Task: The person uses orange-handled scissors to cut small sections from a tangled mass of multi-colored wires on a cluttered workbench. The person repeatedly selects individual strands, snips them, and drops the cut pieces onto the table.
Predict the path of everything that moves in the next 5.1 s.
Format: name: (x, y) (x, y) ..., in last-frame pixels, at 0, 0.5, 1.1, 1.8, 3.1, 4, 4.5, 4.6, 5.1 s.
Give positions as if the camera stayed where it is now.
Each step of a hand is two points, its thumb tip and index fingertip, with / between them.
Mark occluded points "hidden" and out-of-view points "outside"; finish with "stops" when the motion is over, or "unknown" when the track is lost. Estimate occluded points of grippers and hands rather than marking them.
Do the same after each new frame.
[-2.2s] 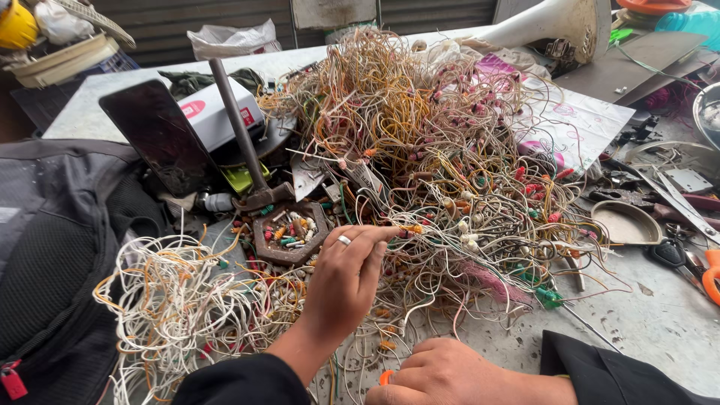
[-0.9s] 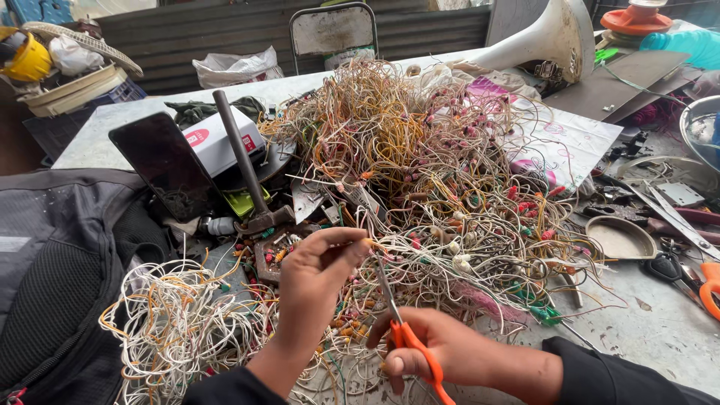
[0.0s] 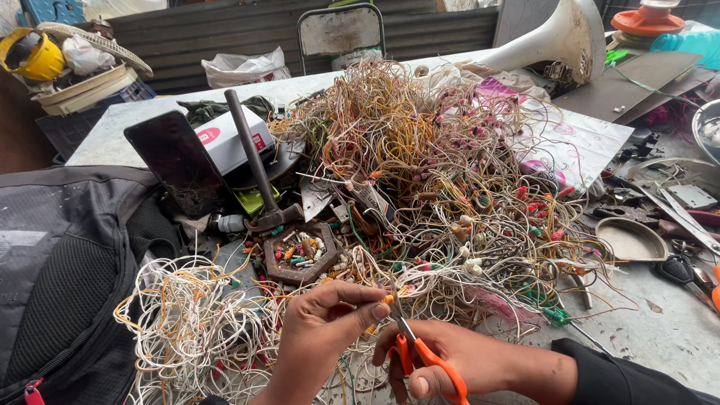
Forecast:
orange-handled scissors: (413, 343) (409, 337) (441, 305) (412, 341) (426, 322) (428, 323) (428, 330) (426, 329) (421, 335)
left hand: (379, 311)/(381, 293) (381, 310)/(380, 295) (367, 287)/(350, 259) (379, 282)/(376, 273) (366, 286)/(371, 276) (388, 305)/(390, 299) (386, 302)/(390, 293) (384, 298)/(390, 289) (385, 299)/(388, 285)
right hand: (417, 383)/(381, 362) (407, 376)/(405, 368) (440, 346)/(416, 335) (414, 401)/(395, 365) (403, 367)/(444, 320) (404, 363)/(438, 316) (410, 382)/(428, 343) (411, 387)/(425, 353) (406, 393)/(416, 341)

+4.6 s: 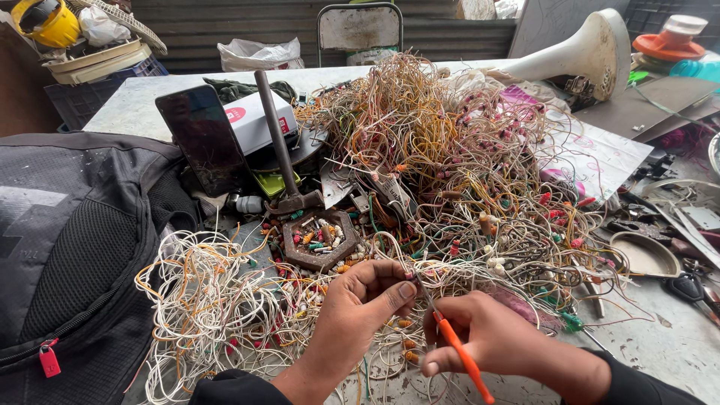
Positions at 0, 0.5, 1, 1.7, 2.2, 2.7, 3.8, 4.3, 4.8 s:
orange-handled scissors: (441, 321) (437, 325) (433, 330) (434, 328) (435, 328) (434, 320) (421, 372) (430, 320) (433, 322)
left hand: (404, 286)/(409, 278) (405, 287)/(407, 274) (386, 270)/(403, 256) (395, 279)/(399, 268) (411, 302)/(408, 293) (399, 294)/(396, 287) (415, 274)/(412, 264) (384, 255)/(385, 244) (387, 270)/(388, 258)
right hand: (426, 374)/(437, 344) (422, 379)/(429, 331) (413, 384)/(436, 328) (423, 381)/(422, 340) (420, 384)/(424, 337) (416, 363)/(446, 346) outside/(421, 382) (438, 330)/(420, 356) (446, 345)/(424, 361)

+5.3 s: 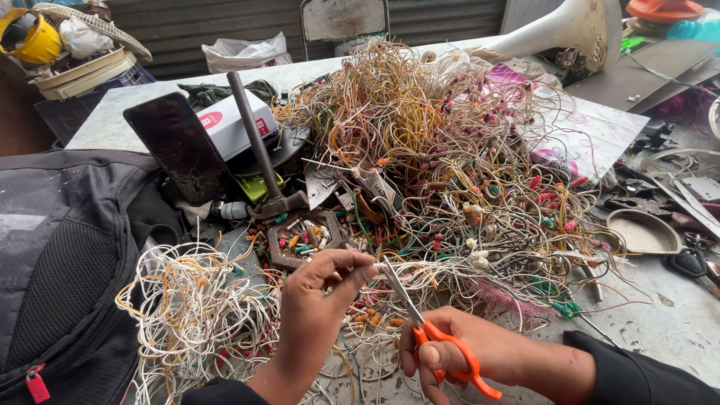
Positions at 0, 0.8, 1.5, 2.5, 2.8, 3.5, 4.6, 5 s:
orange-handled scissors: (423, 326) (423, 322) (408, 384) (443, 292) (444, 297) (439, 299) (434, 322) (421, 334)
tangled mass of multi-colored wires: (448, 198) (447, 201) (465, 201) (457, 199) (458, 199) (458, 203) (460, 210) (457, 201)
left hand: (372, 272)/(368, 263) (376, 283)/(375, 278) (437, 256)/(429, 243) (399, 272)/(404, 252) (409, 284)/(409, 262) (409, 278)/(407, 263) (382, 260)/(387, 241) (376, 290)/(377, 273)
right hand: (433, 352)/(418, 366) (413, 359)/(419, 365) (421, 404)/(406, 395) (414, 321)/(455, 272) (412, 336)/(453, 274) (413, 343)/(455, 304) (422, 374)/(421, 345) (423, 384)/(417, 367)

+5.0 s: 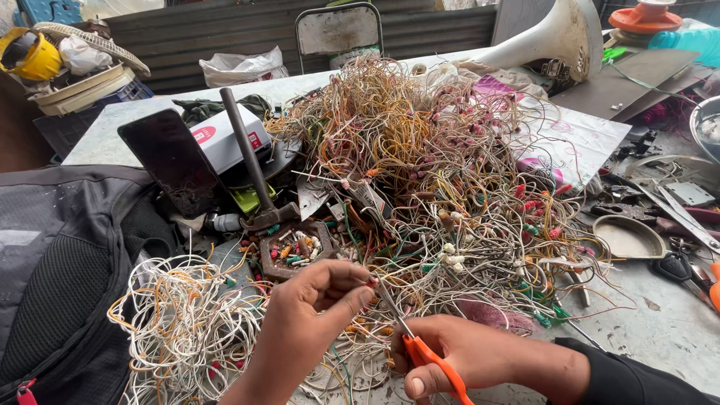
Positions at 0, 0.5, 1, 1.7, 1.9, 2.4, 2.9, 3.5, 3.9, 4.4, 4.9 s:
orange-handled scissors: (411, 337) (411, 336) (416, 340) (410, 363) (409, 358) (412, 326) (414, 318) (414, 322) (409, 327) (412, 325) (400, 357)
left hand: (365, 295)/(366, 278) (375, 305)/(379, 293) (331, 274)/(342, 269) (435, 289)/(423, 262) (426, 280)/(419, 263) (371, 255)/(367, 244) (388, 287)/(389, 273) (387, 285)/(386, 273) (382, 290)/(381, 279) (387, 294)/(388, 282) (373, 260)/(373, 243)
right hand: (412, 385)/(408, 371) (418, 375)/(409, 373) (439, 381)/(395, 367) outside/(376, 391) outside/(377, 386) (418, 345)/(392, 358) (408, 350)/(396, 343) (399, 361)/(403, 352) (399, 366)/(400, 359) (408, 356)/(394, 352) outside/(398, 389)

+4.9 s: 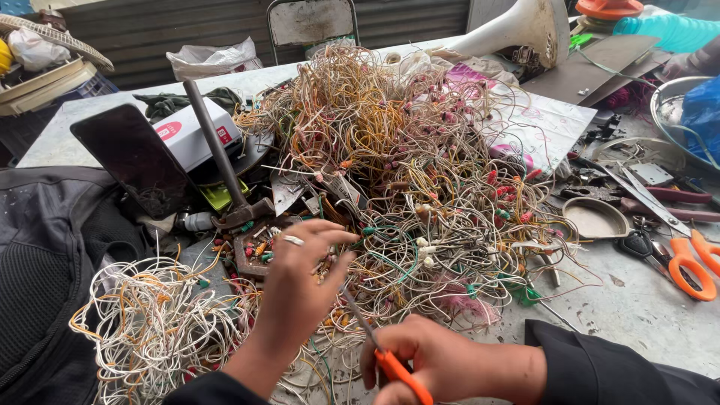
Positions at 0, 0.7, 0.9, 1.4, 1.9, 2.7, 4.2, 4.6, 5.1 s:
orange-handled scissors: (380, 352) (394, 326) (396, 319) (395, 317) (397, 316) (389, 323) (393, 315) stops
tangled mass of multi-colored wires: (411, 200) (424, 199) (426, 200) (416, 200) (414, 204) (394, 201) (406, 203) stops
left hand: (350, 257)/(350, 239) (384, 234)/(384, 219) (343, 240)/(342, 227) (363, 285)/(361, 269) (352, 288)/(353, 277) (341, 257)/(341, 240) (369, 291)/(373, 273) (367, 290)/(371, 275) (344, 277)/(351, 269)
right hand: outside/(379, 385) (400, 377)/(379, 363) (401, 355)/(376, 357) (401, 353)/(380, 348) (385, 355)/(392, 352) (392, 345)/(383, 361) (416, 321)/(374, 359) (399, 323)/(386, 363) (387, 339)/(392, 349)

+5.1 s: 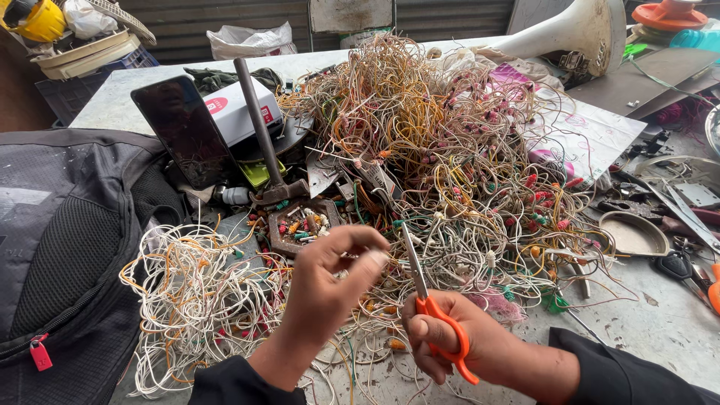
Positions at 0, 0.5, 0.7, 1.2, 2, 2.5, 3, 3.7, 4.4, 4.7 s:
orange-handled scissors: (424, 299) (419, 316) (426, 301) (424, 302) (405, 347) (416, 312) (416, 300) (417, 306) (410, 321) (413, 306)
left hand: (378, 258)/(386, 251) (406, 250)/(405, 238) (390, 233)/(386, 223) (401, 267)/(396, 254) (378, 251)/(379, 228) (394, 240)/(394, 234) (369, 234)/(364, 228) (391, 275)/(389, 261) (374, 239)/(381, 224) (390, 244)/(392, 237)
right hand: (414, 321)/(416, 333) (423, 352)/(412, 357) (431, 300)/(411, 343) (435, 315)/(405, 341) (397, 403)/(408, 378) (414, 335)/(406, 347) (412, 310)/(402, 337) (408, 339)/(403, 332) (399, 364)/(412, 353) (401, 333)/(409, 338)

